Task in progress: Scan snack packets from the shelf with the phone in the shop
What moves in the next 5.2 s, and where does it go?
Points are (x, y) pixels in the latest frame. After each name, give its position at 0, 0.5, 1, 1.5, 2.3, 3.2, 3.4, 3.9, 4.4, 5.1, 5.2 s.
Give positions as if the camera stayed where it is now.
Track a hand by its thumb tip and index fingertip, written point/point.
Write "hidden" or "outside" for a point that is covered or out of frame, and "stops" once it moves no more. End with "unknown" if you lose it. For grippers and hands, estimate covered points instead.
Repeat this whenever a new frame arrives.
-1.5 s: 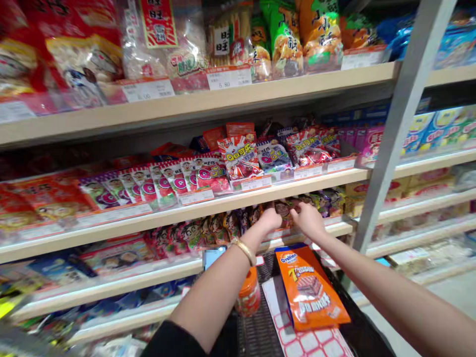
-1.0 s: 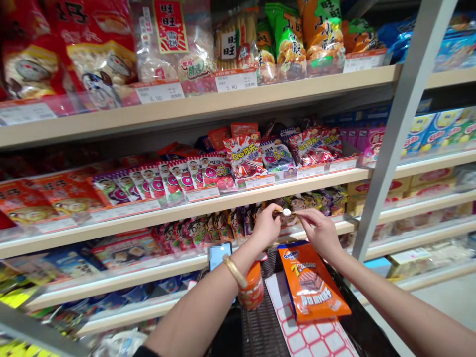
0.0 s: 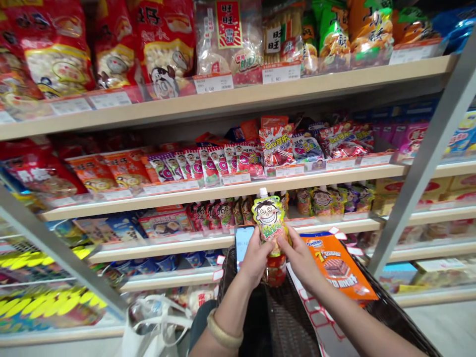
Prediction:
green cartoon-face spout pouch: (269, 222) (272, 221) (273, 220) (273, 220) (264, 223) (261, 228) (264, 229) (264, 229) (265, 226) (271, 225) (275, 228)
left hand: (278, 244)/(272, 223) (285, 246)/(271, 224) (284, 245)/(272, 224) (284, 245)/(272, 224) (262, 227)/(259, 222) (254, 225)/(267, 226) (255, 227)/(269, 227) (257, 226)/(269, 226) (271, 233)/(270, 230) (282, 241)/(270, 227) (282, 242)/(270, 228)
right hand: (276, 236)/(273, 224) (280, 236)/(276, 225) (280, 236)/(276, 224) (281, 236)/(276, 226) (274, 249)/(272, 226) (271, 267)/(261, 249) (273, 265)/(264, 244) (273, 264)/(267, 239) (271, 259)/(271, 233) (285, 240)/(277, 231) (285, 240)/(278, 231)

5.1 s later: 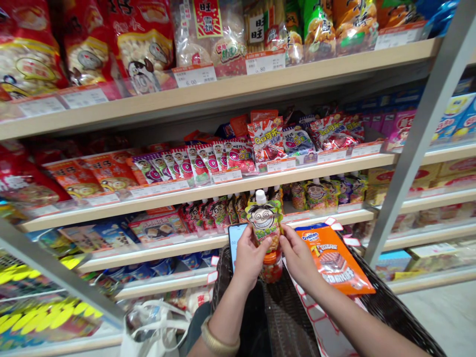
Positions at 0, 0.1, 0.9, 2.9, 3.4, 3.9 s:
green cartoon-face spout pouch: (264, 221) (268, 224) (272, 232) (291, 203) hidden hidden
left hand: (275, 237)/(263, 223) (276, 238)/(263, 224) (279, 242)/(270, 226) (289, 200)/(291, 204) (298, 196)/(293, 194) (296, 199)/(297, 198)
right hand: (279, 235)/(271, 226) (279, 235)/(272, 227) (285, 240)/(286, 216) (284, 206)/(286, 201) (303, 195)/(297, 184) (299, 198)/(298, 194)

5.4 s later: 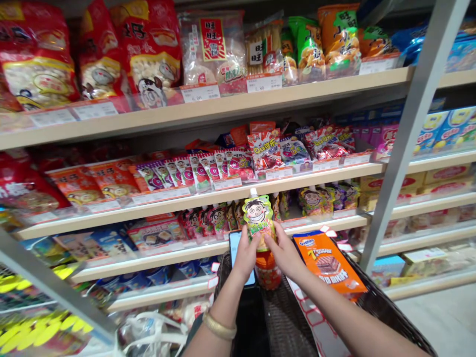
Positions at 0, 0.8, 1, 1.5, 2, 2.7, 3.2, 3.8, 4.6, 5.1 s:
left hand: (260, 233)/(257, 222) (260, 240)/(260, 223) (260, 240)/(259, 222) (259, 238)/(257, 220) (260, 237)/(257, 219) (260, 230)/(259, 224) (246, 226)/(258, 230) (242, 227)/(256, 230) unknown
right hand: (265, 236)/(264, 224) (266, 236)/(266, 222) (265, 236)/(265, 221) (265, 235)/(266, 220) (265, 236)/(267, 222) (265, 239)/(268, 233) (261, 247)/(254, 237) (263, 252)/(253, 235) (263, 252)/(257, 233) (265, 239)/(266, 222)

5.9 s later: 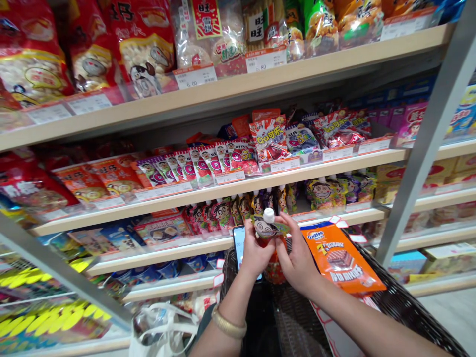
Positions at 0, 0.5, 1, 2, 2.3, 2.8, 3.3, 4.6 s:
green cartoon-face spout pouch: (269, 227) (269, 228) (272, 214) (292, 196) (289, 196) (294, 193) hidden hidden
green cartoon-face spout pouch: (321, 193) (321, 193) (321, 193) (321, 193) (321, 193) (321, 193) (319, 198) (263, 215)
left hand: (276, 237)/(261, 226) (280, 240)/(261, 227) (275, 224)/(268, 213) (298, 211)/(295, 207) (297, 213)/(295, 207) (312, 210)/(309, 207) (320, 197)/(313, 187) (271, 224)/(266, 219)
right hand: (279, 238)/(278, 216) (279, 243)/(279, 222) (286, 217)/(273, 210) (293, 198)/(294, 194) (290, 208)/(291, 204) (327, 193)/(325, 193) (332, 190)/(327, 194) (270, 221)/(266, 221)

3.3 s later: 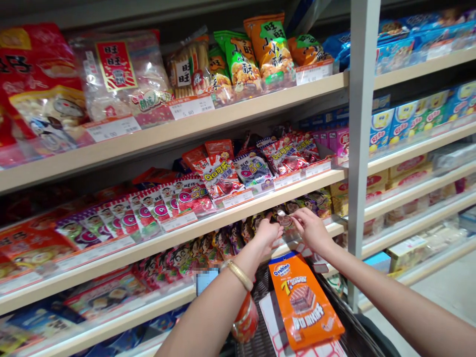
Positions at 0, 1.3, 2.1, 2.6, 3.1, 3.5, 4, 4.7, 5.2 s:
green cartoon-face spout pouch: (285, 224) (223, 260) (229, 259) (229, 259) (229, 257) (230, 257) (230, 256) (236, 253) (234, 256)
left hand: (283, 225)/(278, 214) (226, 278)/(225, 267) (238, 299)/(221, 264) (236, 295)/(220, 262) (233, 292)/(219, 263) (233, 291)/(219, 263) (234, 292)/(219, 261) (234, 292)/(222, 278) (233, 291)/(223, 273)
right hand: (293, 217)/(289, 220) (225, 274)/(225, 270) (231, 277)/(229, 270) (229, 286)/(229, 265) (230, 285)/(231, 264) (231, 285)/(232, 263) (231, 285)/(232, 262) (235, 282)/(244, 263) (232, 286)/(240, 268)

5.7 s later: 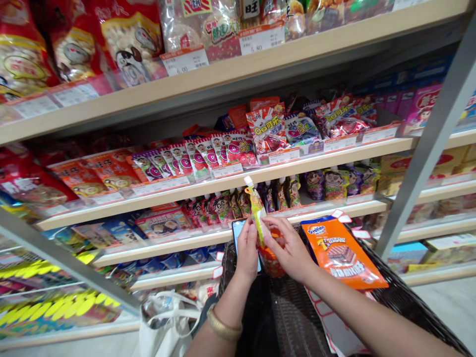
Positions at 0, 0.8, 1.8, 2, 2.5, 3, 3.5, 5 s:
green cartoon-face spout pouch: (256, 210) hidden (256, 215) (256, 215) (256, 215) (256, 214) (261, 211) (261, 224)
right hand: (264, 237)/(261, 221) (263, 244)/(254, 229) (263, 245)/(253, 230) (263, 245)/(253, 229) (264, 245)/(253, 229) (265, 243)/(259, 229) (267, 234)/(266, 215) (275, 223)/(265, 216)

